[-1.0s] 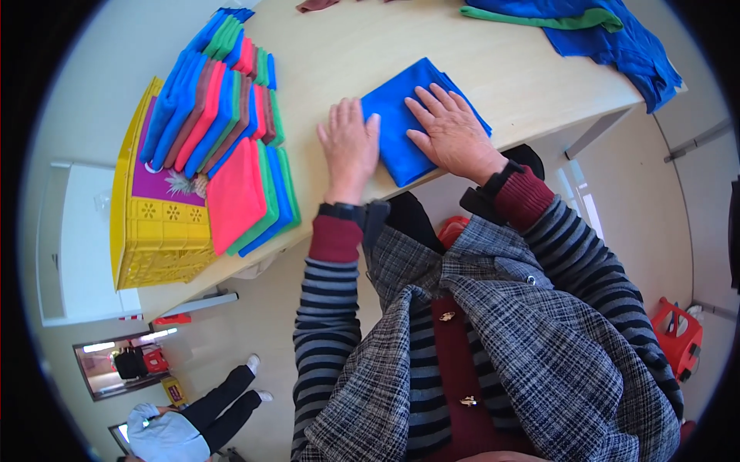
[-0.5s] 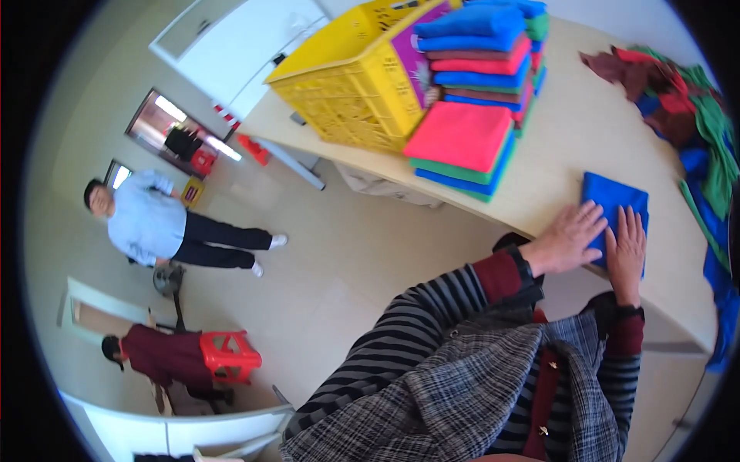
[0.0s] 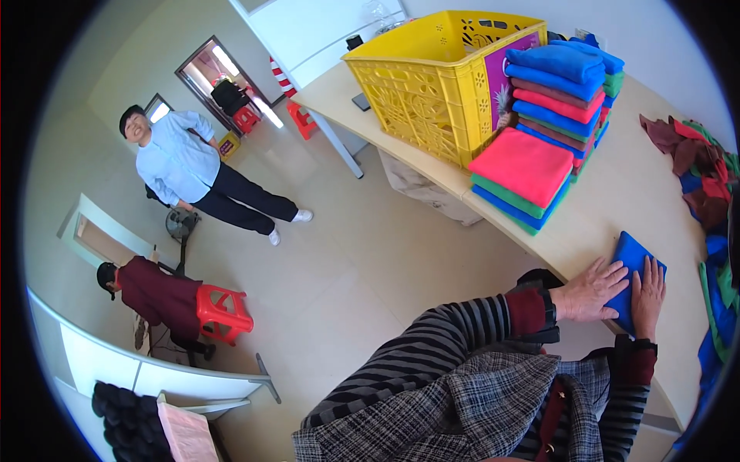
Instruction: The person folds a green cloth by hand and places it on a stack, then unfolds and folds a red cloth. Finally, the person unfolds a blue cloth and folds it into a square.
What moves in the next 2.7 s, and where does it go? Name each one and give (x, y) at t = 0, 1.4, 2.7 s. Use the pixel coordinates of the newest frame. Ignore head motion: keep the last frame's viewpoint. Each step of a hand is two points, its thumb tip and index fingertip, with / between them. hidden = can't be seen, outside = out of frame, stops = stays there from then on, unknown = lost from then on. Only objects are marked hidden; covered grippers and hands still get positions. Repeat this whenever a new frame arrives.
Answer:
left hand: (613, 320)/(625, 282) outside (653, 302)/(656, 277)

